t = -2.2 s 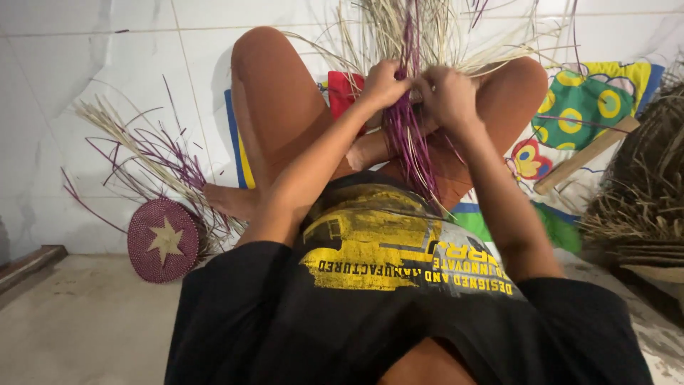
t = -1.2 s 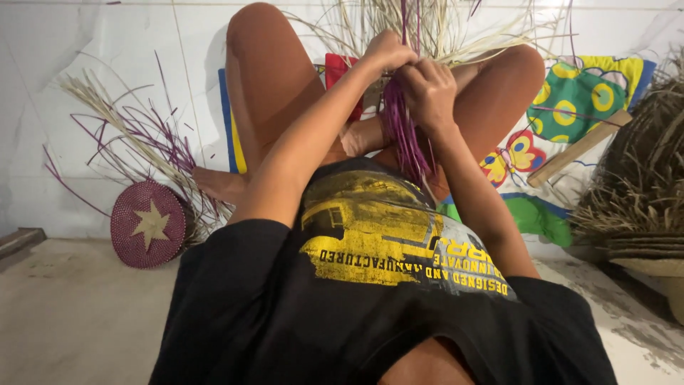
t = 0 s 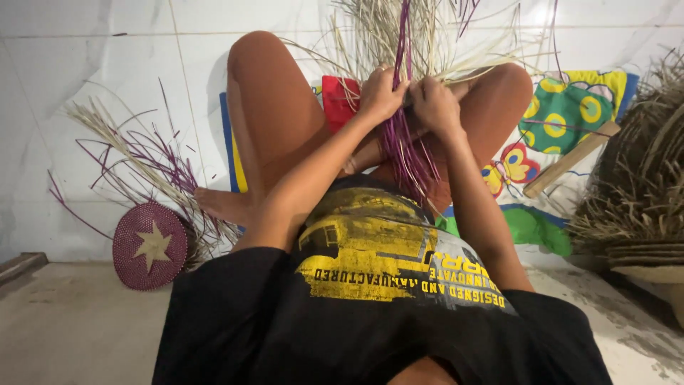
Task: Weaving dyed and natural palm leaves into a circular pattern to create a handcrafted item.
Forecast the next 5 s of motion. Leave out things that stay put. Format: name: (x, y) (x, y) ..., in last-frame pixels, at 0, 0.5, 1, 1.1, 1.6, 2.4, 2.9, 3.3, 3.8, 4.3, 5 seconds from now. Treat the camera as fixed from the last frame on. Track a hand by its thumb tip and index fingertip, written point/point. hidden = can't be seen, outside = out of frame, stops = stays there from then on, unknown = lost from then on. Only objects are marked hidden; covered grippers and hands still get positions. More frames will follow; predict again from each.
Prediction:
unfinished purple and natural palm weaving: (405, 101) (404, 100) (403, 94) (402, 95) (397, 98) (397, 101) (396, 98) (395, 99) (396, 94) stops
left hand: (404, 83)/(396, 86) (411, 67)/(388, 49) (399, 70)/(397, 72) (390, 75)/(390, 76) (375, 93)/(375, 99) (386, 94)/(383, 96) (388, 91)/(388, 94) (388, 92)/(387, 93) (386, 87)/(385, 88) stops
right hand: (415, 86)/(423, 92) (418, 86)/(421, 93) (418, 85)/(423, 89) (415, 83)/(424, 86) (402, 88)/(403, 81) (404, 91)/(407, 88) (405, 81)/(409, 64) (397, 89)/(396, 84) (396, 102)/(399, 83) (405, 92)/(408, 84) (386, 89)/(393, 84)

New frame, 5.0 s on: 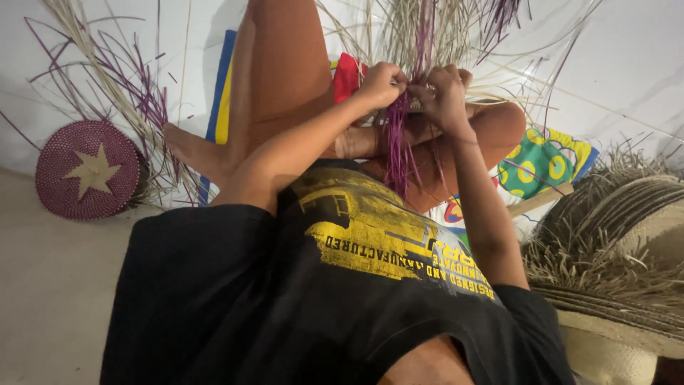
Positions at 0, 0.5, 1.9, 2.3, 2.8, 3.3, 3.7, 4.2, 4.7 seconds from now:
left hand: (402, 88)/(401, 88) (401, 88)/(398, 87) (408, 89)/(408, 88) (407, 91)/(407, 89) (410, 91)/(406, 91) stops
right hand: (410, 90)/(418, 87) (410, 83)/(416, 85) (415, 98)/(416, 95) (419, 86)/(427, 83) (425, 84)/(425, 83) (420, 86)/(424, 84) (422, 102)/(420, 98) (430, 74)/(432, 67) (419, 113)/(419, 107)

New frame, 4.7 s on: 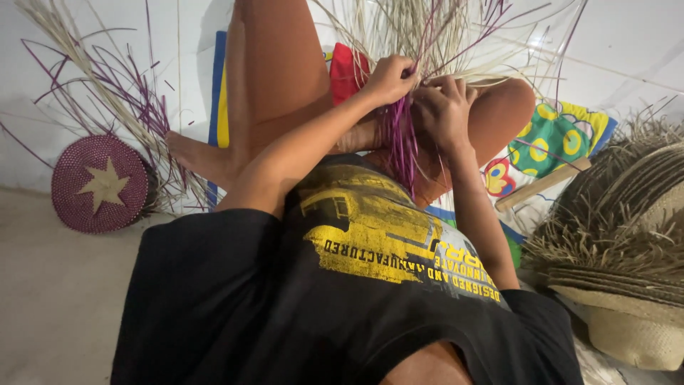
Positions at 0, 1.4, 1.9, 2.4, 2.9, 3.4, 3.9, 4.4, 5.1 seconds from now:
left hand: (415, 78)/(405, 82) (418, 86)/(414, 88) (418, 85)/(409, 89) (419, 86)/(413, 90) (419, 87)/(410, 90) (423, 88)/(411, 91) (420, 88)/(413, 89) (420, 73)/(404, 81) (406, 93)/(406, 88)
right hand: (418, 103)/(419, 96) (463, 44)/(454, 37) (405, 113)/(413, 114) (443, 75)/(447, 77) (437, 77)/(441, 85) (434, 87)/(431, 81) (441, 62)/(444, 67) (407, 149)/(411, 148) (428, 94)/(432, 79)

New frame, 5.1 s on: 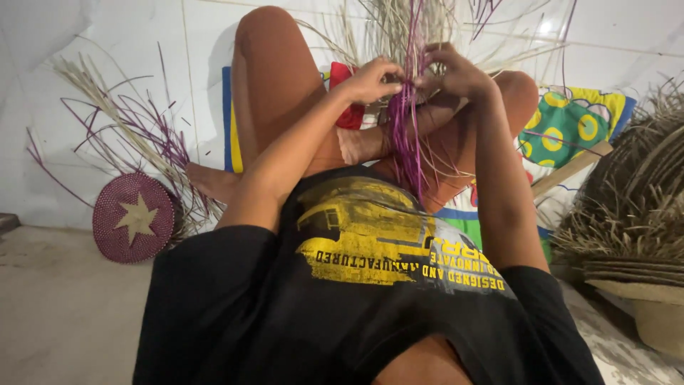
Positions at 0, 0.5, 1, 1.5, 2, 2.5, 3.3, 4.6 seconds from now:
unfinished purple and natural palm weaving: (408, 91) (405, 92) (406, 91) (409, 93) (400, 105) stops
single purple palm strip: hidden hidden hidden hidden outside outside outside (396, 112)
left hand: (399, 89)/(398, 84) (392, 85)/(387, 80) (395, 73)/(390, 71) (416, 69)/(409, 72) (389, 52)/(382, 37) (386, 46)/(385, 32) (380, 35)/(377, 17) (385, 131)/(385, 133)
right hand: (418, 86)/(422, 72) (410, 86)/(410, 65) (417, 73)/(421, 65) outside outside outside outside (409, 103)/(415, 98)

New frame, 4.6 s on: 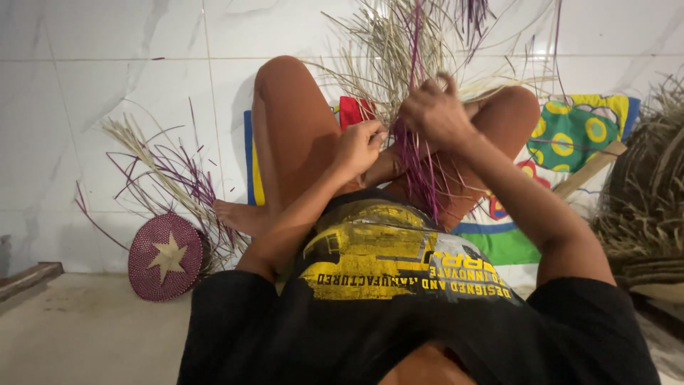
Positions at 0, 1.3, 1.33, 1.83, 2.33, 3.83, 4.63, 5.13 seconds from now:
single purple palm strip: (393, 120) (380, 122) (380, 121) (421, 121) (469, 126) (413, 110) (428, 108) (441, 98)
left hand: (385, 137)/(384, 139) (374, 132)/(370, 132) (373, 131)/(369, 131) (371, 147)/(371, 150) (324, 153)/(328, 156) (402, 133)/(401, 131) (420, 111)/(403, 123) (418, 110)/(416, 109)
right hand: (405, 110)/(409, 105) (384, 124)/(388, 122) (384, 123)/(390, 121) (481, 76)/(476, 74) (622, 70)/(623, 75) (432, 80)/(415, 77) (440, 102)/(442, 97) (463, 91)/(454, 81)

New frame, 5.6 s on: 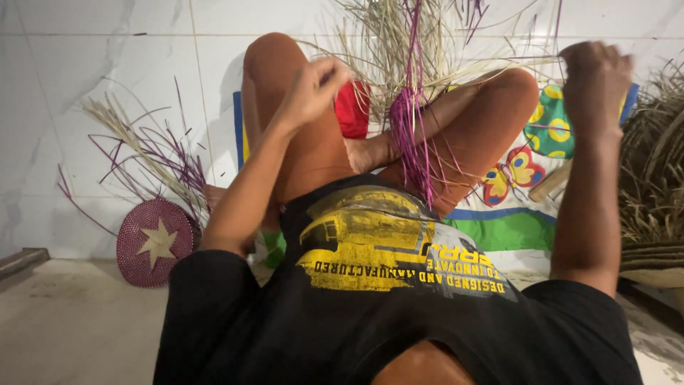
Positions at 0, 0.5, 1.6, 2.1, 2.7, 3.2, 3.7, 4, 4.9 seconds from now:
single purple palm strip: (454, 70) (451, 64) (426, 78) (415, 86) hidden hidden hidden hidden hidden
left hand: (346, 72)/(345, 82) (424, 92)/(428, 89) (371, 90)/(369, 97) (368, 73)/(376, 54) (404, 90)/(398, 93) (405, 91)/(393, 97) (405, 91)/(399, 98) (410, 94)/(405, 98) (411, 93)/(406, 97)
right hand: (573, 54)/(564, 57) (440, 73)/(438, 72) (506, 51)/(495, 59) (436, 91)/(439, 88) (419, 94)/(423, 94) (412, 110)/(413, 110) (417, 106)/(416, 105) (422, 94)/(417, 94) (410, 128)/(413, 120)

